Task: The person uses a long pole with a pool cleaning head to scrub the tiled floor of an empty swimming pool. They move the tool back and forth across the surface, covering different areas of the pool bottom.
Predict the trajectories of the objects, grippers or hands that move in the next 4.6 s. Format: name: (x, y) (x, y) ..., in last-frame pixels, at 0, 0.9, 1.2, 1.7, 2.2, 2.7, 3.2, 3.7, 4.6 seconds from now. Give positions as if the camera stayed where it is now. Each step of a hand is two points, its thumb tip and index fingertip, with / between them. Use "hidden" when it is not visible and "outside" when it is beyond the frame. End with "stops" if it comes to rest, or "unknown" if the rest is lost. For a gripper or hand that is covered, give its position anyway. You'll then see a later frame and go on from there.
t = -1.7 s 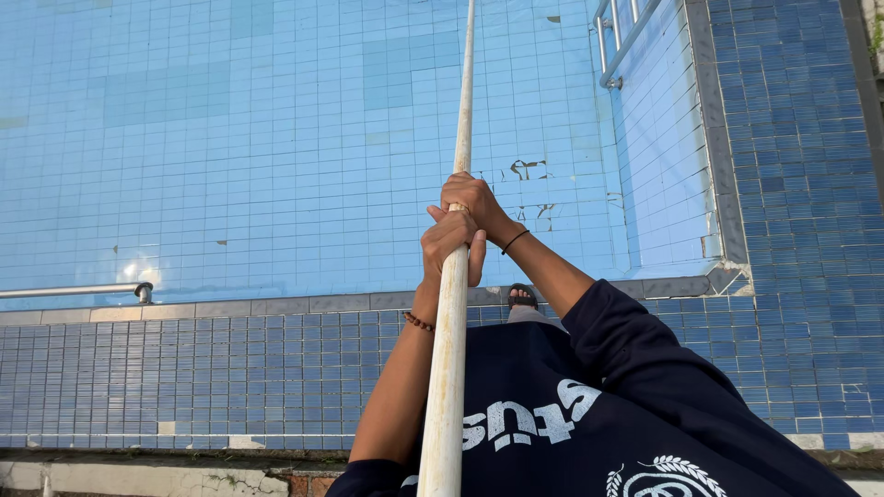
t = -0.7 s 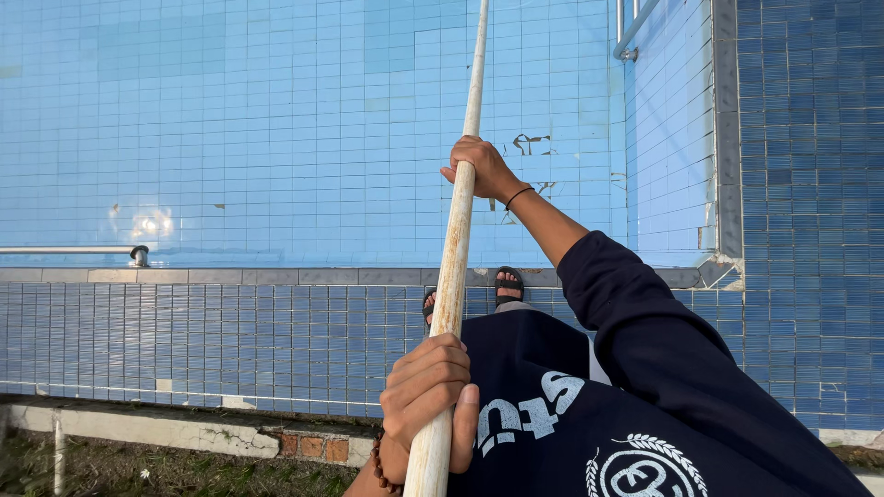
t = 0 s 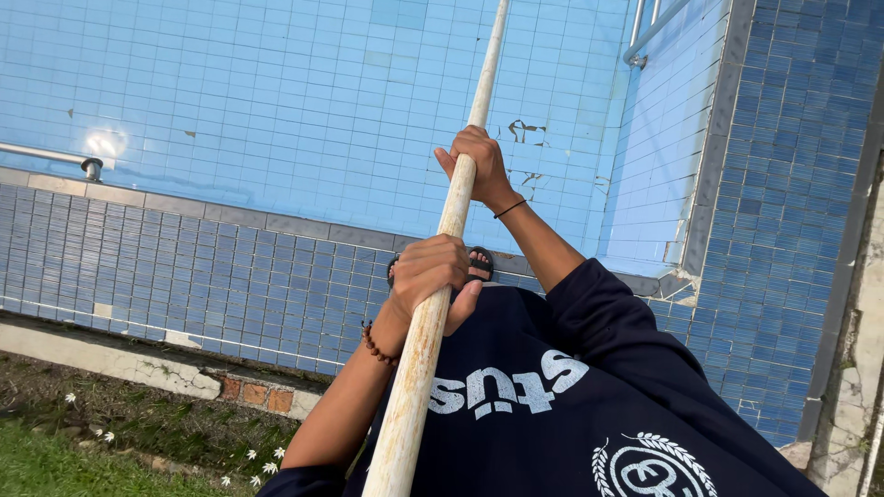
long white pole with blue pool vacuum head: (456, 207) (479, 251) (513, 244) (552, 195) (595, 167) (594, 160) (593, 157) (643, 142) (682, 101)
left hand: (486, 272)/(461, 285) (499, 304)/(488, 318) (540, 325)/(529, 340) (600, 323)/(582, 339) (654, 207)/(631, 215) (643, 201)/(630, 215) (656, 246)/(648, 261) (760, 271)/(748, 287) outside/(822, 261)
right hand: (433, 143)/(462, 159) (452, 221)/(479, 226) (480, 200)/(505, 207) (506, 157)/(534, 167) (540, 157)/(567, 169) (540, 157)/(572, 156) (536, 145)/(561, 142) (569, 126)/(594, 121) (592, 86)/(614, 105)

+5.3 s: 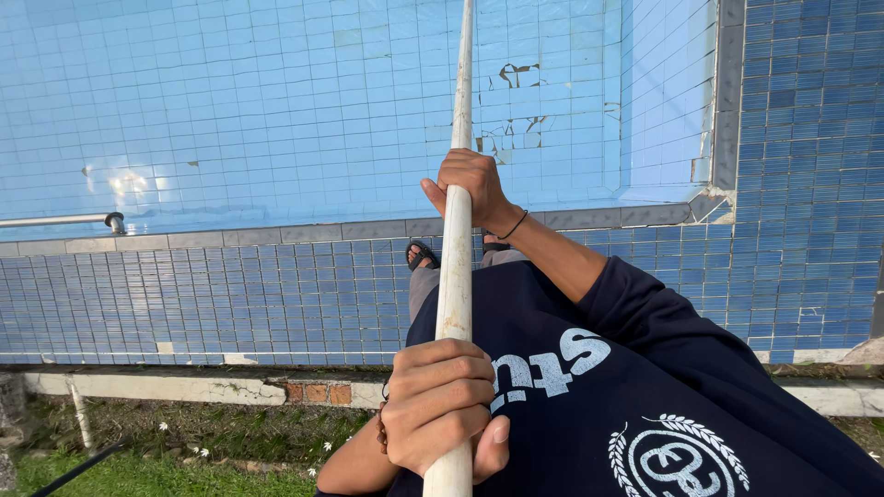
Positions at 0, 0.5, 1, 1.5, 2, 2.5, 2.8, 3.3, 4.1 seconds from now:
long white pole with blue pool vacuum head: (459, 221) (460, 209) (453, 212) (458, 208) (490, 195) (489, 173) (496, 151) (490, 199) (490, 205)
left hand: (506, 413)/(479, 418) (488, 251)/(475, 265) (477, 284)/(469, 300) (486, 310)/(477, 322) (543, 319)/(524, 329) (513, 214)/(497, 225) (495, 212)/(490, 223) (507, 259)/(505, 273) (517, 332)/(512, 352)
right hand: (423, 181)/(454, 198) (421, 202)/(457, 205) (426, 189)/(455, 190) (435, 166)/(455, 162) (453, 136)/(479, 146) (447, 169)/(478, 174) (447, 195)/(473, 193) (454, 210)/(482, 202) (456, 201)/(483, 192)

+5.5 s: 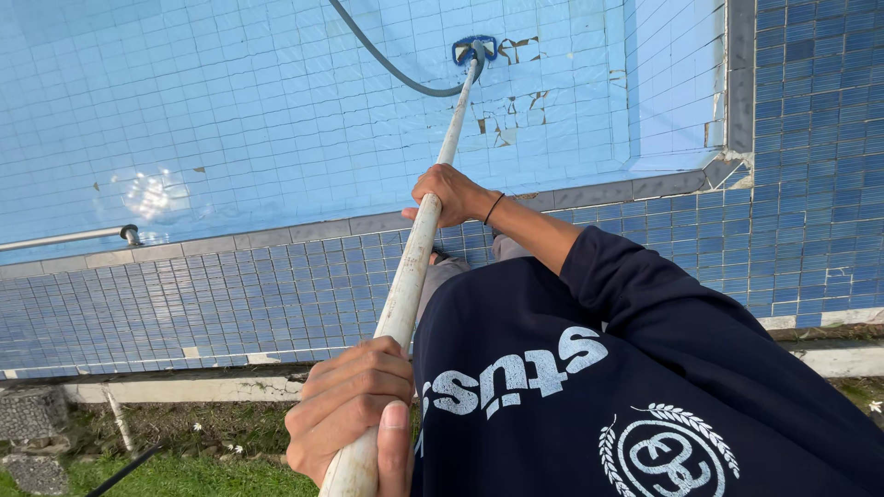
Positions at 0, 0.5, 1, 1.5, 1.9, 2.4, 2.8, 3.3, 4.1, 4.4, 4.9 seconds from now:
long white pole with blue pool vacuum head: (423, 232) (426, 231) (425, 246) (422, 260) (408, 264) (375, 263) (363, 267) (381, 275) (410, 278) (408, 273) (412, 266)
left hand: (403, 392)/(405, 413) (391, 388)/(398, 419) (408, 397)/(402, 420) (384, 427)/(379, 454) (337, 420)/(338, 462) (270, 406)/(286, 451) (240, 411)/(260, 455) (321, 465)/(302, 487) (397, 486)/(382, 495) outside/(382, 484) (415, 458)/(407, 451)
right hand: (405, 217)/(445, 204) (411, 215)/(452, 204) (415, 222)/(455, 210) (416, 234)/(456, 225) (408, 237)/(448, 229) (386, 232)/(431, 222) (378, 234)/(421, 224) (386, 247)/(423, 233) (413, 232)/(439, 225) (413, 226)/(439, 219) (411, 223)/(437, 216)

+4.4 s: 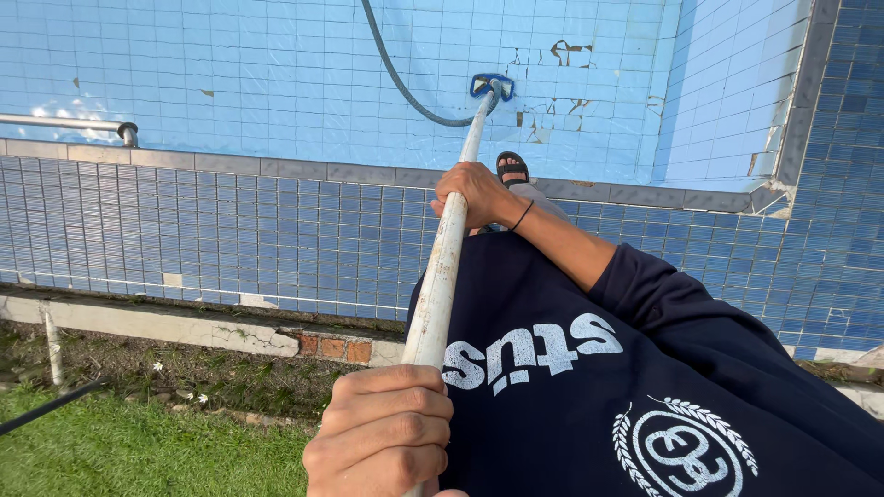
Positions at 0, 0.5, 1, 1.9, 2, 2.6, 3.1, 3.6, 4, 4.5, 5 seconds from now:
long white pole with blue pool vacuum head: (446, 246) (447, 240) (445, 230) (446, 207) (448, 202) (425, 170) (427, 147) (430, 162) (435, 154) (439, 148) (437, 167)
left hand: (467, 478)/(434, 457) (475, 434)/(450, 428) (475, 400)/(452, 400) (467, 290)/(448, 315) (466, 281)/(449, 308) (440, 212)/(424, 235) (457, 181)/(445, 195) (463, 351)/(428, 343) (471, 426)/(463, 432) (466, 403)/(435, 388) (480, 215)/(451, 235)
right hand: (433, 206)/(463, 205) (430, 202)/(459, 201) (424, 193)/(448, 196) (423, 156)/(434, 138) (424, 161)/(434, 137) (418, 186)/(417, 150) (436, 158)/(427, 132) (439, 126)/(433, 97) (437, 109)/(432, 82) (429, 114)/(436, 105) (409, 181)/(437, 169)

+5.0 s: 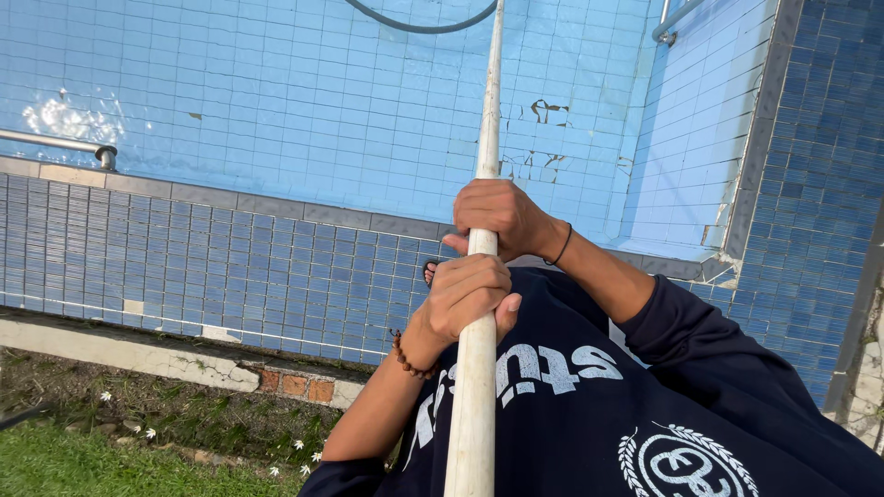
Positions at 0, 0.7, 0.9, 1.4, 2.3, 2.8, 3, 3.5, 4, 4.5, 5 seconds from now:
long white pole with blue pool vacuum head: (483, 237) (487, 221) (488, 224) (488, 221) (488, 246) (488, 236) (489, 231) (504, 196) (492, 226) (487, 220) (489, 218)
left hand: (525, 286)/(499, 298) (544, 427)/(506, 415) (516, 465)/(493, 452) (523, 435)/(505, 439) (544, 433)/(502, 408) (509, 433)/(499, 450) (512, 440)/(503, 445) (548, 394)/(515, 388) (493, 424)/(496, 435) (485, 442)/(480, 451) (484, 445)/(477, 455)
right hand: (451, 239)/(476, 232) (453, 186)/(482, 192) (458, 174)/(485, 181) (457, 175)/(485, 179) (446, 232)/(491, 236) (450, 211)/(489, 220) (451, 203)/(486, 213) (455, 274)/(495, 268) (455, 193)/(487, 207) (455, 166)/(490, 178) (461, 147)/(494, 158)

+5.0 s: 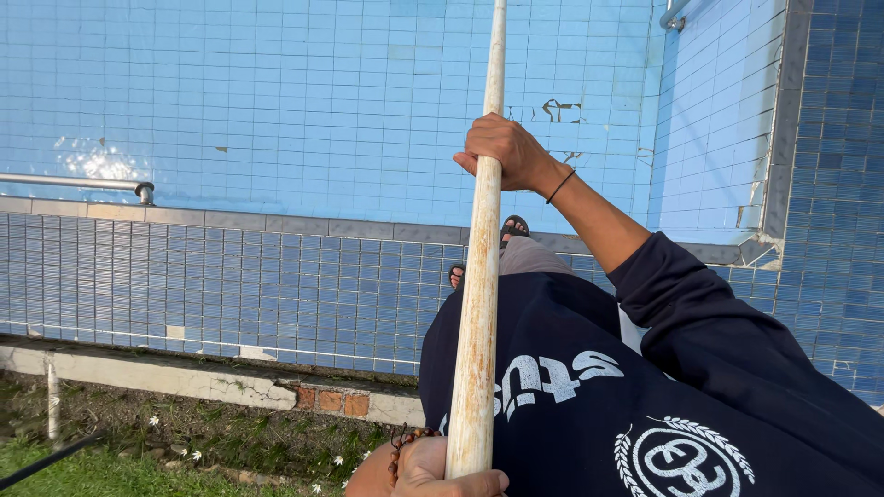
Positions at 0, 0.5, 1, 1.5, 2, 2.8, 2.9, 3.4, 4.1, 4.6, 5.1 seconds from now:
long white pole with blue pool vacuum head: (485, 224) (484, 225) (485, 228) (471, 241) (437, 283) (406, 245) (398, 273) (352, 260) (356, 279) (431, 305) (439, 283)
left hand: (494, 455)/(488, 466) (488, 453)/(483, 466) (497, 436)/(489, 450) (487, 431)/(475, 449) (463, 409)/(442, 405) (401, 402)/(404, 403) (397, 420)/(400, 423) (324, 411)/(323, 437) (363, 364)/(351, 368) (444, 391)/(435, 382) (441, 441)/(433, 422)
right hand: (455, 157)/(489, 165) (460, 146)/(489, 156) (461, 152)/(488, 157) (432, 231)/(462, 227) (393, 266)/(437, 271) (379, 211)/(406, 225) (373, 224)/(399, 238) (347, 174)/(374, 188) (343, 284)/(366, 270) (406, 285)/(435, 290) (415, 250)/(441, 260)

